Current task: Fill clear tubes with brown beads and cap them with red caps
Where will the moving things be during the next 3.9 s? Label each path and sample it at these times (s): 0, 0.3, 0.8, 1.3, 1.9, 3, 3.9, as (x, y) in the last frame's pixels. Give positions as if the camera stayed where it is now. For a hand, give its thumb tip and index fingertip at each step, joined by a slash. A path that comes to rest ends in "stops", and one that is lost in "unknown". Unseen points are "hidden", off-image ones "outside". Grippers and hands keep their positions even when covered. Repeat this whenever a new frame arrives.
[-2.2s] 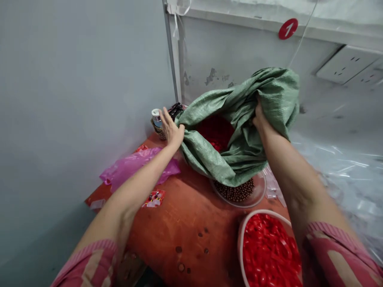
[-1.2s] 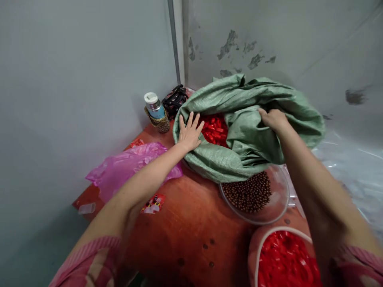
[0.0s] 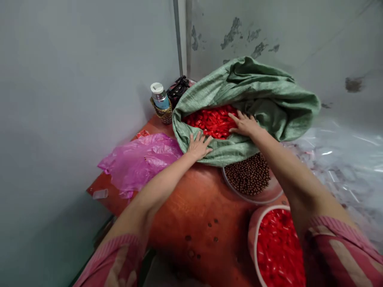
clear bowl of brown beads: (253, 175) (253, 175) (253, 175) (253, 175) (251, 191) (206, 228) (206, 228)
pink plastic bag: (141, 162) (141, 162) (141, 162) (141, 162) (141, 162) (145, 170) (163, 163)
left hand: (212, 148)/(211, 137) (211, 160)/(209, 148) (165, 273)/(169, 261) outside outside/(118, 268) (85, 172)/(93, 163) (91, 149)/(95, 137)
right hand: (229, 129)/(230, 114) (263, 163)/(262, 148) outside (233, 239)/(236, 221) (233, 215)/(231, 209) unknown

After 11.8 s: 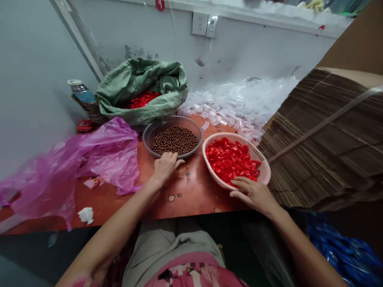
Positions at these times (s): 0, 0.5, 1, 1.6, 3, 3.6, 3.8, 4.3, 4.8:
clear bowl of brown beads: (173, 139) (169, 149) (166, 166) stops
clear plastic tube: hidden hidden hidden hidden (161, 175) (163, 166) (162, 169) (170, 171) (174, 174)
left hand: (182, 160)/(176, 157) (174, 178)/(173, 179) (160, 199)/(158, 201) (162, 202)/(159, 207) (143, 164)/(144, 154) (164, 169)/(166, 160) (166, 168)/(167, 158) (169, 166)/(173, 164) (174, 172)/(179, 168)
right hand: (233, 186)/(231, 179) (206, 127)/(202, 127) (198, 125)/(195, 120) (168, 175)/(165, 177) (162, 178)/(159, 173) (174, 166)/(176, 156) (215, 143)/(214, 142) (229, 156)/(227, 157) (217, 151)/(220, 136)

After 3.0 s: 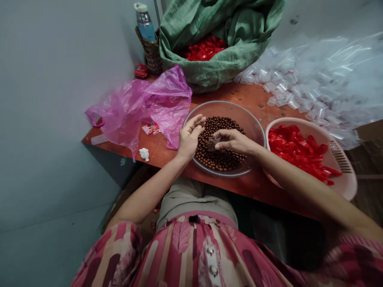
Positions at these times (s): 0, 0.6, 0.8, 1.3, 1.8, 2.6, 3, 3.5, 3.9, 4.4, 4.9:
clear plastic tube: (213, 143) (222, 136) (218, 138) (221, 144) (232, 149) (226, 148) (224, 149) (224, 157) (224, 155) (223, 151) (222, 147)
red cap: hidden hidden hidden hidden (315, 127) (233, 147) (232, 145) (230, 157) (228, 142) (230, 146) (231, 144)
left hand: (201, 126)/(203, 115) (229, 139)/(227, 130) (235, 140)/(231, 128) (236, 138)/(233, 137) (243, 148)/(241, 143) (227, 151)/(233, 146) (227, 153)/(233, 149) (229, 159)/(233, 155) (225, 147)/(227, 139) (224, 149)/(228, 141) (223, 149)/(229, 142)
right hand: (214, 147)/(211, 140) (240, 140)/(240, 129) (297, 129)/(293, 127) (290, 149)/(284, 148) (297, 139)/(309, 121) (233, 153)/(228, 144) (229, 153)/(233, 144) (228, 161)/(234, 159) (247, 156)/(241, 136) (257, 139)/(230, 143) (233, 148)/(220, 143)

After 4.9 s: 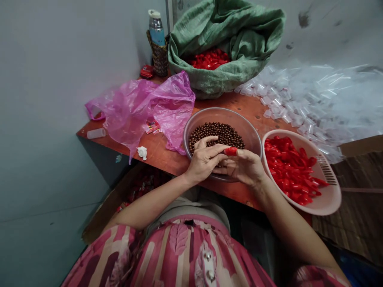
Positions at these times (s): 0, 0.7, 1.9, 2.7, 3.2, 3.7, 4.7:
pink plastic bag: (145, 112) (143, 112) (118, 87) (133, 95) stops
clear plastic tube: (223, 153) (218, 133) (175, 108) stops
red cap: (231, 151) (227, 130) (174, 113) stops
clear plastic tube: hidden hidden hidden hidden hidden (266, 108) (219, 137)
left hand: (225, 155)/(231, 148) (180, 125)/(181, 118) (145, 100)/(141, 100) (223, 144)/(224, 138) (217, 145)/(221, 140) (215, 142)/(220, 136) (212, 138)/(212, 124)
right hand: (235, 154)/(223, 149) (225, 130)/(217, 126) (229, 118)/(229, 111) (298, 156)/(293, 155) (284, 119)/(280, 116) (265, 108)/(264, 102) (219, 146)/(213, 136)

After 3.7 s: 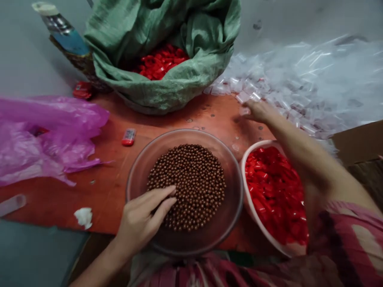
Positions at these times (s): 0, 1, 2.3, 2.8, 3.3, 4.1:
clear plastic tube: (244, 111) (174, 195) (185, 200) (183, 208) (187, 202) (191, 211)
left hand: (172, 198)/(179, 189) (164, 198)/(166, 167) (183, 218)/(190, 191) (191, 222)/(191, 197) (191, 215)/(191, 191) (192, 220)/(195, 198)
right hand: (243, 112)/(241, 104) (174, 213)/(167, 190) (187, 217)/(190, 192) (251, 185)/(248, 184) (209, 190)/(209, 188) (287, 192)/(279, 188)

